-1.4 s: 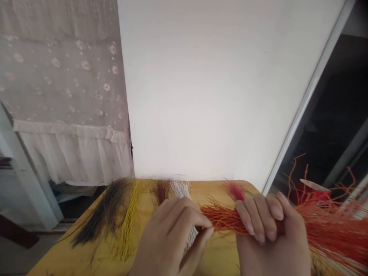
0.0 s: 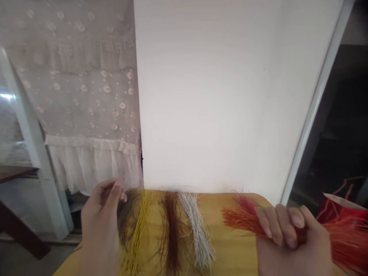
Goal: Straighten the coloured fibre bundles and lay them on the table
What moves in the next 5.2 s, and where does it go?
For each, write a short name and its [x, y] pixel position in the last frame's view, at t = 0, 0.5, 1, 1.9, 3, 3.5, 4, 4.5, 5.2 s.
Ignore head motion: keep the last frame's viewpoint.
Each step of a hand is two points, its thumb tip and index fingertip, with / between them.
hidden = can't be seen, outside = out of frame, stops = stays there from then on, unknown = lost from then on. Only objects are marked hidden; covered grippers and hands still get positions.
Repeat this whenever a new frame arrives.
orange fibre bundle: [331, 238] [260, 212] [279, 210] [302, 224] [267, 208] [265, 191] [237, 194] [239, 191] [246, 184]
left hand: [124, 180]/[126, 184] [197, 205]/[197, 214] [199, 211]/[199, 220] [192, 201]/[212, 201] [214, 242]/[226, 234] [200, 222]/[202, 205] [197, 215]/[203, 206] [199, 213]/[205, 207] [204, 220]/[210, 205]
right hand: [294, 205]/[297, 227] [228, 196]/[212, 195] [249, 188]/[239, 213] [267, 196]/[272, 236] [236, 189]/[241, 231] [236, 182]/[241, 206] [229, 194]/[230, 193] unknown

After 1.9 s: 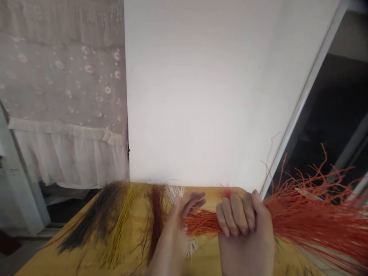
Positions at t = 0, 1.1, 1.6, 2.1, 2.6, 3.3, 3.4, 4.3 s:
orange fibre bundle: [279, 216] [249, 201] [248, 185] [222, 187] [225, 185] [231, 178] [227, 179] [193, 180]
left hand: [176, 195]/[197, 195] [196, 234]/[208, 226] [184, 215]/[186, 198] [181, 208]/[188, 199] [183, 207]/[190, 201] [187, 213]/[194, 198] [187, 212]/[194, 198] [187, 214]/[197, 208]
right hand: [250, 190]/[251, 228] [221, 183]/[222, 224] [221, 176]/[225, 199] [214, 188]/[216, 187] unknown

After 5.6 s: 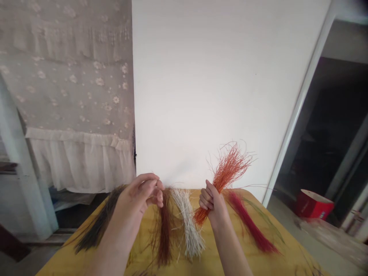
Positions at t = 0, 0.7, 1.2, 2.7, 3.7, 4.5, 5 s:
orange fibre bundle: [221, 179] [213, 186] [240, 190] [238, 187] [263, 196] [278, 203] [280, 203]
left hand: [157, 182]/[156, 180] [189, 193]/[187, 184] [191, 200]/[194, 201] [191, 203]/[194, 190] [186, 199]/[195, 202] [179, 204]/[185, 210] [115, 172]/[109, 173]
right hand: [206, 179]/[214, 198] [193, 187]/[190, 202] [210, 179]/[205, 185] [212, 181]/[210, 205] [234, 183]/[240, 215] [252, 183]/[255, 214] [257, 183]/[259, 209]

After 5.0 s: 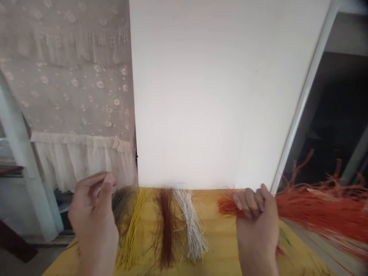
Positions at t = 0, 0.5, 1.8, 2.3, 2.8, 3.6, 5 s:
orange fibre bundle: [285, 205] [245, 195] [262, 203] [267, 205] [270, 206] [273, 202] [239, 198]
left hand: [115, 175]/[109, 176] [190, 200]/[192, 206] [193, 229]/[192, 227] [189, 219]/[192, 223] [198, 219]/[197, 219] [177, 198]/[176, 201] [195, 203]/[194, 210]
right hand: [259, 183]/[262, 211] [221, 183]/[207, 183] [232, 184]/[238, 217] [237, 187]/[241, 218] [240, 185]/[245, 219] [244, 182]/[252, 212] [210, 183]/[197, 190]

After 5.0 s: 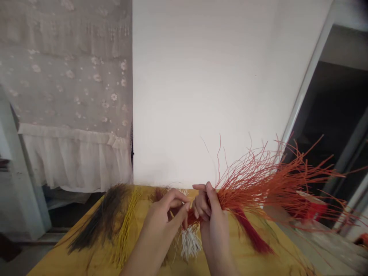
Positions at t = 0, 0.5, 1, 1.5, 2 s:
orange fibre bundle: [236, 198] [250, 199] [251, 196] [244, 192] [244, 195]
left hand: [192, 202]/[190, 209] [189, 207]/[189, 212] [189, 209]/[192, 211] [191, 206]/[195, 210] [204, 227]/[204, 195]
right hand: [208, 182]/[195, 189] [227, 180]/[220, 209] [228, 179]/[219, 205] [226, 177]/[214, 196] [225, 179]/[210, 192]

